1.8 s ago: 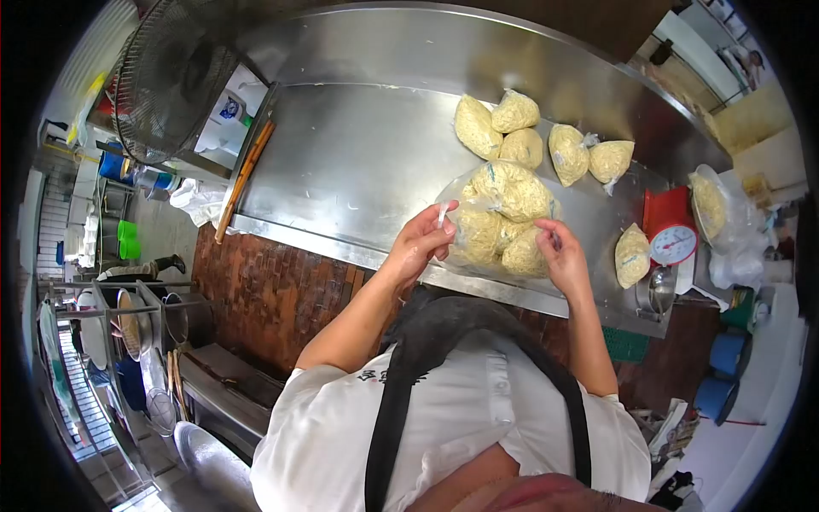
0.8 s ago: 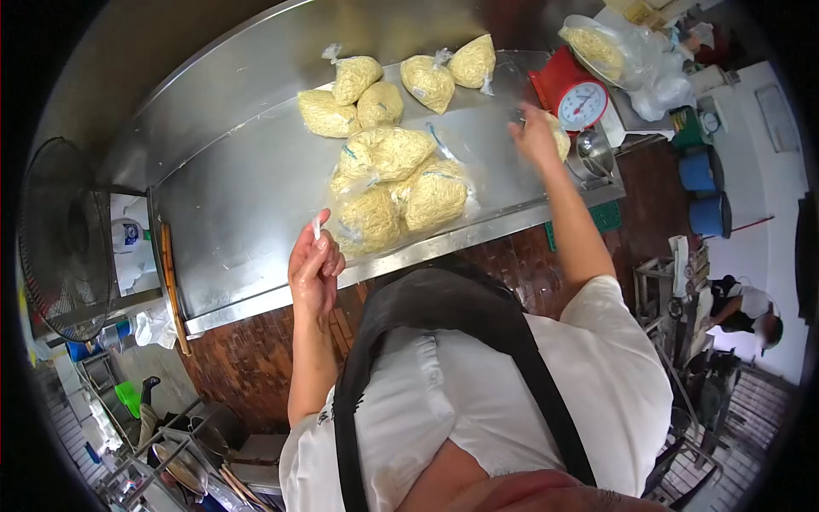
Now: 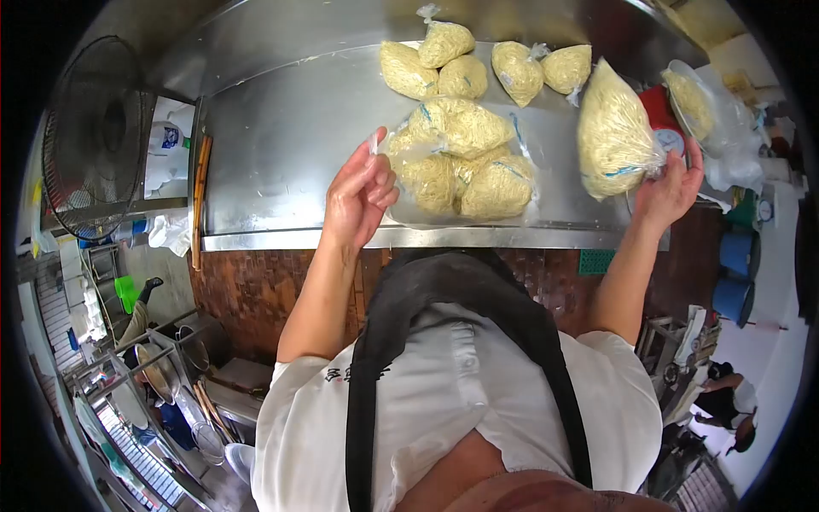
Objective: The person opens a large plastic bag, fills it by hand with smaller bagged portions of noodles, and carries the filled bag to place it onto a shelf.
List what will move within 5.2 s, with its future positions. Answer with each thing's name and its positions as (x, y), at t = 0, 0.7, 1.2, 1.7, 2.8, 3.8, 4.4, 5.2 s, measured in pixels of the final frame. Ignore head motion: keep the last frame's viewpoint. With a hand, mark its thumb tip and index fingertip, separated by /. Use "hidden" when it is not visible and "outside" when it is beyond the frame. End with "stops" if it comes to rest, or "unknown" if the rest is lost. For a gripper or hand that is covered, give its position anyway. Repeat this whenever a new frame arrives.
large clear plastic bag of noodle portions: (461, 164) (453, 176) (446, 183) (426, 206) (677, 268) (791, 308) (790, 277) hidden
small bag of yellow noodles: (614, 134) (414, 174) (428, 191) (401, 199) hidden hidden hidden hidden
left hand: (371, 158)/(388, 135) (359, 150)/(382, 134) (372, 198)/(389, 181) (461, 223)/(460, 189) (598, 202)/(605, 201) unknown
right hand: (677, 150)/(688, 138) (416, 199)/(405, 167) (528, 165)/(541, 136) (483, 154)/(453, 147) (750, 305)/(757, 271) (793, 308)/(794, 305) unknown

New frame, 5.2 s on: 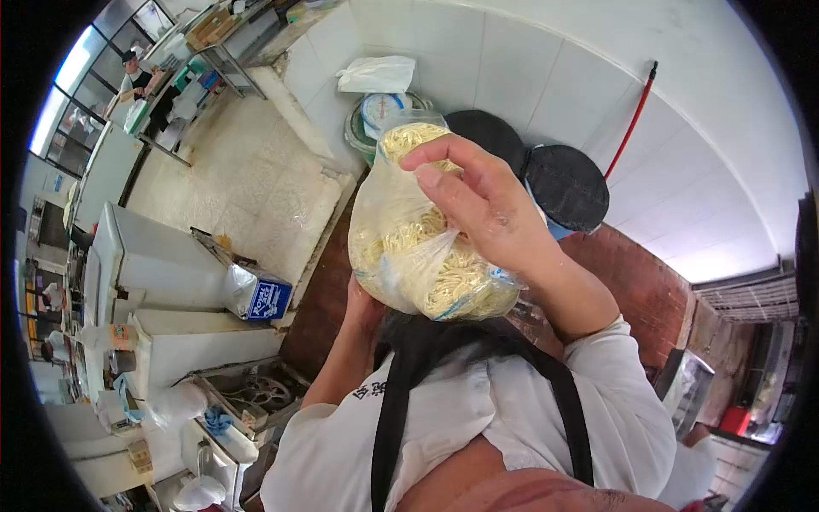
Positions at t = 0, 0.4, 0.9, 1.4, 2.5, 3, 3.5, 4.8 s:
large clear plastic bag of noodle portions: (422, 233) (559, 115) (700, 164) (754, 228) (786, 331) (783, 359) (777, 375) (787, 362)
right hand: (418, 182)/(412, 177) (583, 78)/(577, 73) (721, 144)/(718, 144) (768, 211)/(765, 213) unknown

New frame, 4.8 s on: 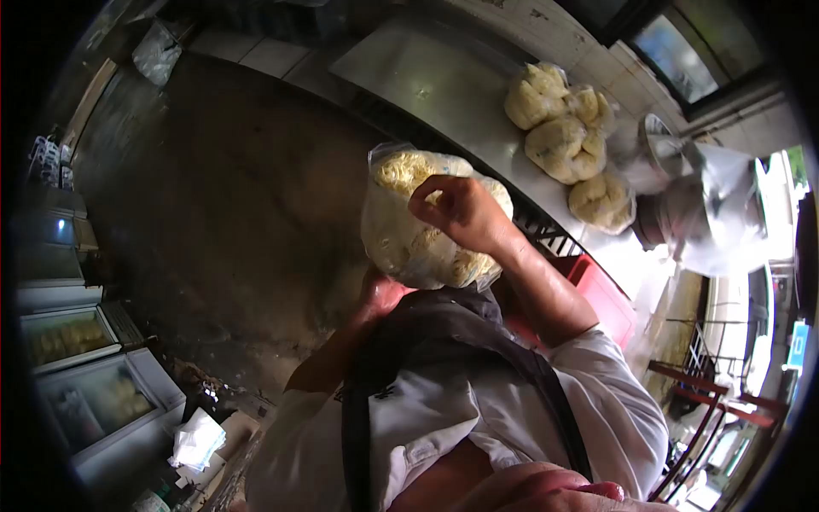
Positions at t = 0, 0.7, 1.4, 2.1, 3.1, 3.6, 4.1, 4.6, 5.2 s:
large clear plastic bag of noodle portions: (429, 220) (498, 23) (488, 43) hidden hidden hidden hidden hidden hidden
left hand: (384, 248)/(413, 240) (482, 54)/(468, 63) (402, 132)/(399, 142) (325, 510)/(317, 498) outside outside outside unknown
right hand: (415, 207)/(421, 203) (511, 25)/(507, 21) (431, 105)/(424, 102) (317, 465)/(314, 463) outside outside outside outside outside

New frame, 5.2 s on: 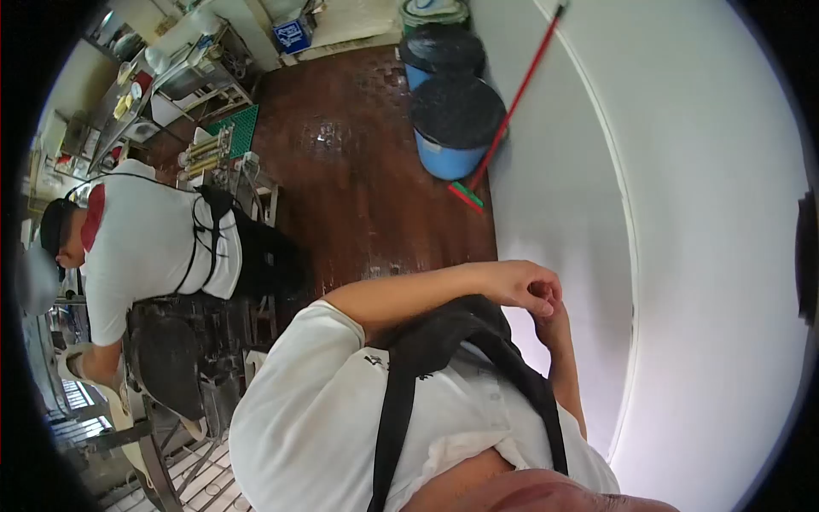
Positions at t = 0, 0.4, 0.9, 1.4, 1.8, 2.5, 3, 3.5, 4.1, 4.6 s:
left hand: (548, 312)/(555, 301) (409, 86)/(420, 82) (261, 41)/(266, 39) (227, 26)/(229, 25) (183, 60)/(183, 62) (135, 87)/(135, 89) (105, 133)/(105, 135) (86, 166)/(86, 169) (78, 202)/(78, 205) (68, 226)/(68, 229)
right hand: (527, 299)/(530, 288) (423, 99)/(424, 97) (279, 40)/(278, 40) (240, 20)/(240, 21) (182, 47)/(180, 49) (137, 81)/(137, 83) (106, 128)/(106, 131) (86, 165)/(86, 168) (50, 226)/(49, 228) (46, 244)/(45, 246)

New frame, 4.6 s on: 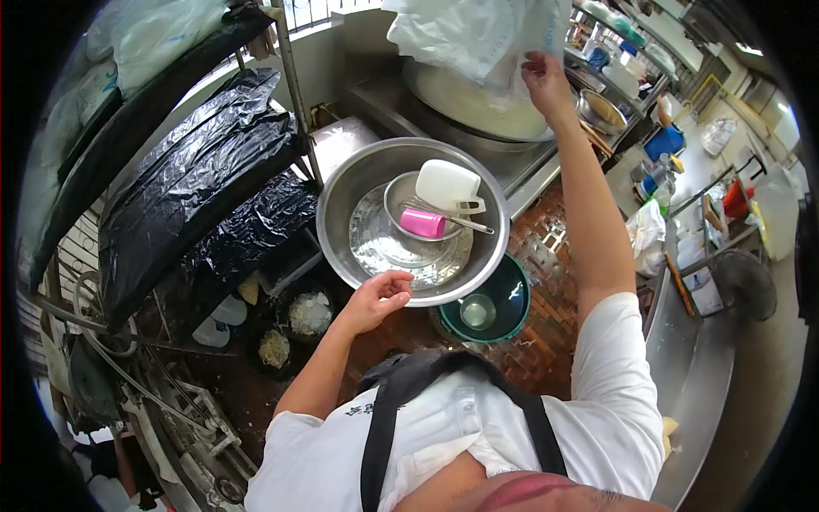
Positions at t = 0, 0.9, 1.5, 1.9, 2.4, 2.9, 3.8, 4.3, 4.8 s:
large translucent plastic bag with blue print: (540, 51) (555, 48) (538, 109) (530, 252) (545, 352) (639, 399) (666, 401) (646, 402) (636, 426)
left hand: (409, 298)/(413, 281) (486, 296)/(485, 280) (505, 258)/(494, 224) (514, 260)/(512, 249) (539, 335)/(536, 326) (657, 370)/(662, 361) (667, 376)/(672, 383) (666, 376)/(664, 376) (662, 407)/(656, 396)
right hand: (514, 74)/(518, 57) (549, 76)/(548, 72) (531, 203)/(527, 192) (562, 236)/(574, 210) (568, 363)/(567, 357) (642, 405)/(636, 410) (676, 418)/(676, 422) (654, 479)/(655, 487) (662, 484)/(661, 486)

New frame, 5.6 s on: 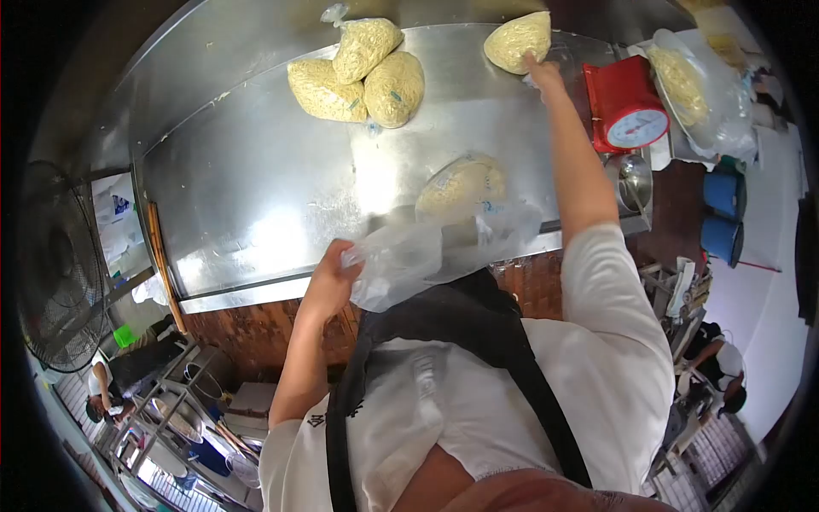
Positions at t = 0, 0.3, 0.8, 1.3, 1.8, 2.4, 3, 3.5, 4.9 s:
large translucent plastic bag with blue print: (442, 237) (430, 225) (399, 237) (406, 245) (399, 244) (391, 262) (363, 225) (354, 236) (428, 319)
small bag of yellow noodles: (517, 42) (520, 58) (392, 235) (392, 235) hidden hidden hidden hidden hidden
small bag of yellow noodles: (393, 88) (393, 88) (393, 88) (422, 101) (412, 195) hidden hidden hidden hidden
small bag of yellow noodles: (365, 47) (365, 47) (365, 47) (365, 47) (365, 47) (456, 103) hidden hidden hidden
small bag of yellow noodles: (325, 91) (325, 91) (325, 91) (325, 91) (325, 91) (325, 91) (325, 91) (400, 87) hidden
left hand: (359, 259)/(356, 250) (336, 236)/(364, 232) (337, 262)/(351, 222) (348, 311)/(364, 306) (285, 228)/(328, 190) (389, 335)/(381, 245) (278, 260)/(307, 231) (297, 274)/(325, 225) (524, 293)/(493, 270)
right hand: (526, 55)/(542, 61) (542, 47)/(539, 58) (413, 151)/(437, 127) (423, 98)/(420, 90) (407, 167)/(405, 162) (481, 74)/(489, 88) (314, 110)/(321, 54) (397, 61)/(391, 61) (512, 286)/(442, 210)

